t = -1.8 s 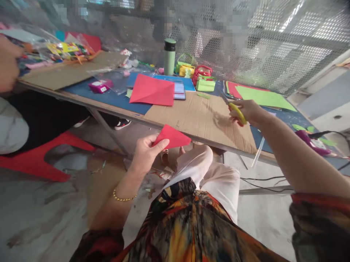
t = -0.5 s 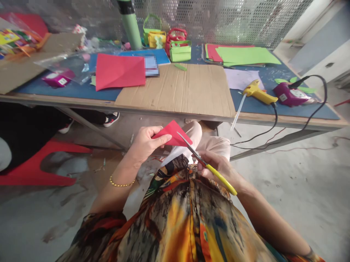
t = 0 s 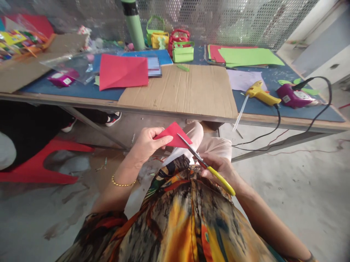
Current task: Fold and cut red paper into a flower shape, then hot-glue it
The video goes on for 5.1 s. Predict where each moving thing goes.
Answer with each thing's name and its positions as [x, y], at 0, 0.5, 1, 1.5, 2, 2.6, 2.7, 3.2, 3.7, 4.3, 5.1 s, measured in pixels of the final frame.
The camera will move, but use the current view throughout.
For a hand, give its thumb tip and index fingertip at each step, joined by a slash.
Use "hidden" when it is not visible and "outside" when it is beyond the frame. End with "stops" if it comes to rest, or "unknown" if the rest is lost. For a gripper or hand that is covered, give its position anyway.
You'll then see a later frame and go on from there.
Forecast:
small folded red paper: [174, 135] [175, 141] [175, 148] [159, 122] [157, 109] [112, 86] [92, 88] [101, 27] [192, 38] [196, 57] [190, 55]
yellow and red handled scissors: [201, 162] [197, 159] [192, 162] [177, 133] [174, 86] [130, 69] [130, 75] [168, 45] [234, 34] [211, 47] [214, 49]
left hand: [173, 137]/[165, 146] [176, 143]/[171, 147] [175, 150]/[169, 156] [160, 123]/[155, 126] [161, 111]/[149, 116] [121, 92]/[123, 98] [99, 88]/[101, 98] [107, 29]/[112, 48] [192, 33]/[193, 50] [193, 47]/[198, 66] [195, 57]/[190, 60]
right hand: [198, 174]/[191, 161] [193, 172]/[187, 161] [186, 170]/[181, 160] [165, 140]/[170, 138] [156, 99]/[169, 87] [104, 72]/[122, 64] [107, 78]/[122, 73] [147, 44]/[151, 58] [221, 30]/[213, 50] [198, 53]/[201, 50] [201, 49]/[205, 50]

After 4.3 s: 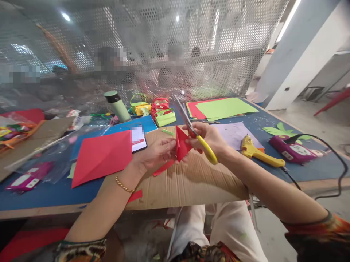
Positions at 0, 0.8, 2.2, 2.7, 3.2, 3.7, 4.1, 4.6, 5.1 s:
small folded red paper: [182, 143] [175, 137] [159, 127] [167, 133] [168, 133] [167, 132] [172, 135] [172, 135] [175, 138]
yellow and red handled scissors: [194, 132] [198, 130] [171, 171] [170, 160] [171, 162] [173, 162] [176, 156] [178, 155] [182, 152]
left hand: [177, 141]/[186, 147] [180, 139]/[176, 137] [153, 133]/[155, 134] [160, 139]/[162, 141] [158, 139]/[164, 141] [158, 138]/[163, 140] [166, 141]/[168, 142] [169, 142]/[169, 143] [168, 144]/[172, 145]
right hand: [183, 142]/[185, 133] [184, 136]/[188, 128] [162, 171]/[160, 175] [159, 155]/[160, 161] [160, 157]/[163, 162] [163, 154]/[164, 161] [166, 151]/[168, 158] [167, 149]/[170, 157] [173, 143]/[174, 155]

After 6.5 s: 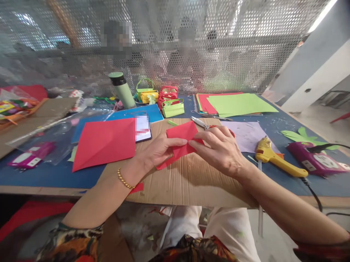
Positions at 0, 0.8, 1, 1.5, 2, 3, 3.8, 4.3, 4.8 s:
small folded red paper: [183, 138] [188, 137] [189, 140] [188, 141] [189, 142] [191, 141] [190, 142] [189, 148] [190, 147]
left hand: [189, 142]/[188, 136] [191, 137]/[194, 135] [191, 135]/[195, 141] [196, 145]/[197, 146] [196, 144]/[198, 146] [192, 138]/[195, 143] [195, 138]/[194, 146] [195, 142]/[189, 150] [194, 135]/[183, 150]
right hand: [196, 144]/[188, 145] [196, 143]/[191, 147] [195, 142]/[193, 148] [194, 144]/[196, 150] [193, 145]/[197, 151] [191, 145]/[193, 140] [192, 139]/[197, 148] [189, 145]/[198, 155] [190, 144]/[198, 155]

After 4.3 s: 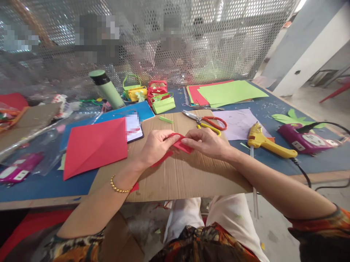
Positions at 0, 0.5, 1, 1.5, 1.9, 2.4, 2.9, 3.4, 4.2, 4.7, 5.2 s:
small folded red paper: [181, 143] [182, 142] [181, 141] [192, 126] [193, 125] [192, 126] [191, 122] [202, 107] [201, 141] [205, 141] [207, 133]
red paper strip: [162, 158] [162, 158] [162, 158] [162, 158] [155, 172] hidden hidden hidden hidden hidden hidden
left hand: [185, 136]/[181, 144] [183, 129]/[175, 145] [180, 127]/[176, 142] unknown
right hand: [180, 140]/[191, 148] [181, 138]/[191, 148] [181, 137]/[193, 148] [189, 125]/[201, 137] [192, 123]/[203, 136] [191, 124]/[205, 137] [191, 121]/[204, 136] [203, 104]/[208, 124] [187, 125]/[194, 128] [203, 107]/[199, 123] [199, 116]/[205, 124]

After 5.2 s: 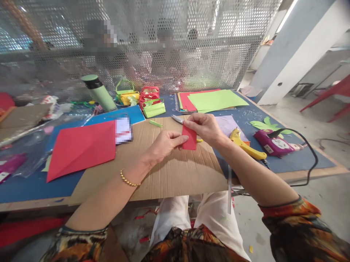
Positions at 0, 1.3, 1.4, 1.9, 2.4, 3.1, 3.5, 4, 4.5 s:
small folded red paper: [189, 137] [174, 126] [175, 127] [180, 127] [181, 129] stops
left hand: [194, 136]/[183, 147] [177, 122]/[172, 129] [177, 122]/[172, 129] [185, 125]/[184, 131] [186, 127]/[186, 129] [184, 127]/[185, 130] [184, 127]/[182, 132] [185, 127]/[184, 133] [186, 131]/[185, 132]
right hand: [182, 121]/[189, 129] [182, 129]/[173, 121] [180, 131]/[172, 128] [180, 126]/[182, 132] [181, 127]/[184, 133] [181, 128]/[184, 134] [184, 118]/[188, 129] [181, 126]/[187, 132] [181, 124]/[187, 130]

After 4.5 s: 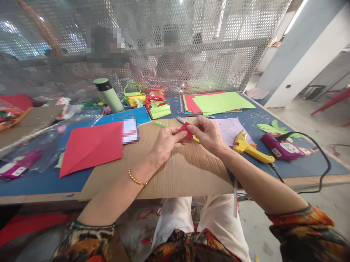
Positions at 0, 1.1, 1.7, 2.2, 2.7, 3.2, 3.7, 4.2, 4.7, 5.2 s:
small folded red paper: [186, 132] [188, 136] [190, 139] [189, 131] [188, 130] [185, 126] [189, 131] [190, 126] [188, 129] [173, 116]
left hand: [192, 132]/[190, 133] [188, 131]/[187, 137] [196, 133]/[188, 141] [195, 131]/[190, 140] [192, 127]/[190, 134] [189, 125]/[185, 133] [189, 130]/[189, 135] [192, 129]/[189, 134] [192, 132]/[190, 136] [175, 118]/[172, 127]
right hand: [187, 126]/[193, 132] [185, 125]/[194, 135] [189, 131]/[198, 139] [188, 122]/[197, 132] [192, 117]/[197, 133] [185, 129]/[194, 136] [187, 123]/[192, 132] [190, 118]/[194, 129] [187, 120]/[192, 130] [197, 128]/[197, 128]

